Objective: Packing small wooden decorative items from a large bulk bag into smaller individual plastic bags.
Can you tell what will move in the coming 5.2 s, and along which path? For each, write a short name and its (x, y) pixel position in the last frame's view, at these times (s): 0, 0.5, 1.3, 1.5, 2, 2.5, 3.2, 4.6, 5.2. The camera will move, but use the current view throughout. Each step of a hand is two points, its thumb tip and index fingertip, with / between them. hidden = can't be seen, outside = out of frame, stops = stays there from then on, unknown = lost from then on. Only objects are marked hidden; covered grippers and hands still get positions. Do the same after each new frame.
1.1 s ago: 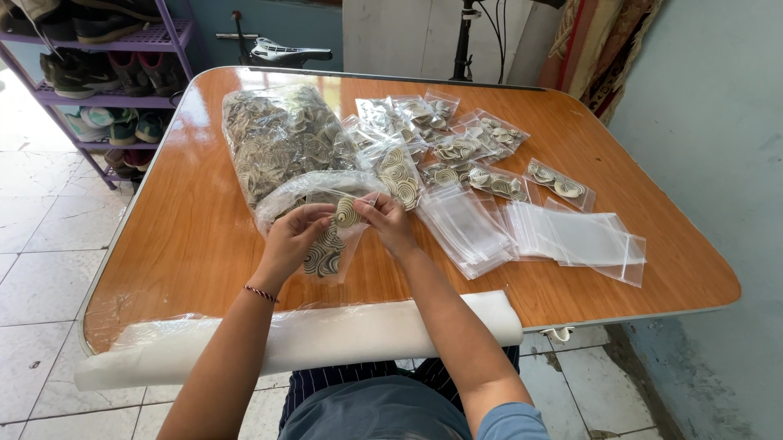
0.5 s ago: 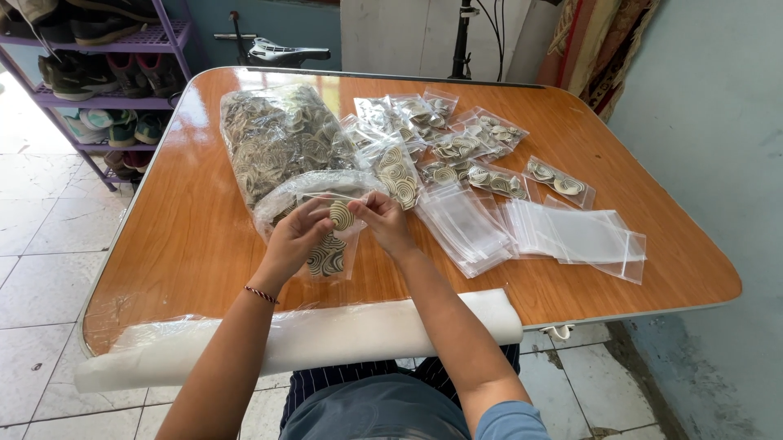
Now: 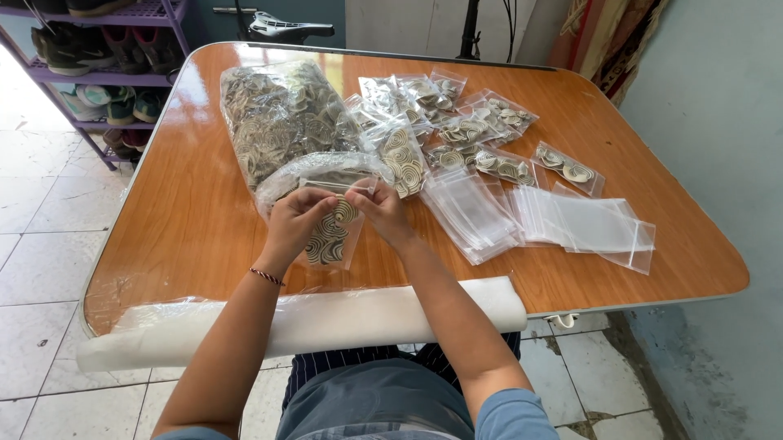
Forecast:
small clear bag of spiral pieces: (332, 227) (337, 216) (344, 213) (345, 214) (328, 187) (304, 173) (301, 170) (319, 180) (329, 183)
few striped spiral pieces: hidden hidden hidden hidden hidden hidden hidden (369, 167) (388, 176)
left hand: (336, 199)/(334, 194) (349, 222)/(331, 180) (349, 220)/(340, 199) (351, 226)/(342, 192) (340, 207)/(327, 190) (314, 189)/(296, 178) (312, 187)/(296, 171) (323, 197)/(312, 184) (329, 204)/(320, 186)
right hand: (349, 193)/(349, 194) (344, 194)/(348, 188) (350, 188)/(350, 179) (359, 179)/(351, 179) (382, 169)/(362, 179) (347, 208)/(342, 189) (348, 204)/(346, 193) (371, 177)/(380, 159) (379, 180)/(387, 176)

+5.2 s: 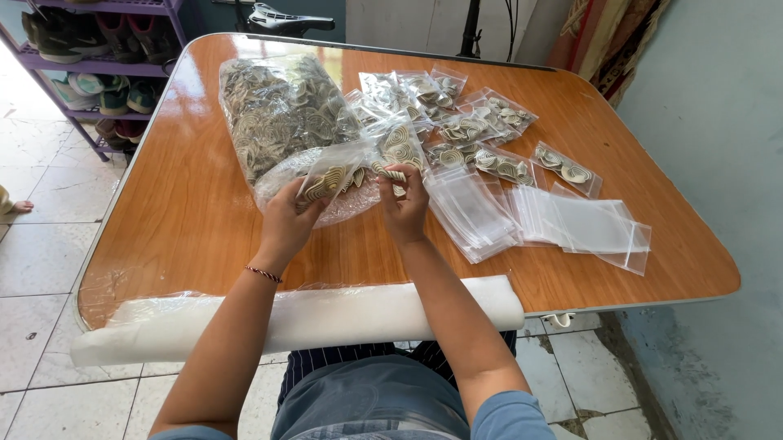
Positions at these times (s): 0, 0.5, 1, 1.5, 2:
right hand: (381, 177)/(389, 174) (383, 185)/(375, 179) (382, 188)/(374, 185) (384, 183)/(372, 179) (394, 181)/(378, 185)

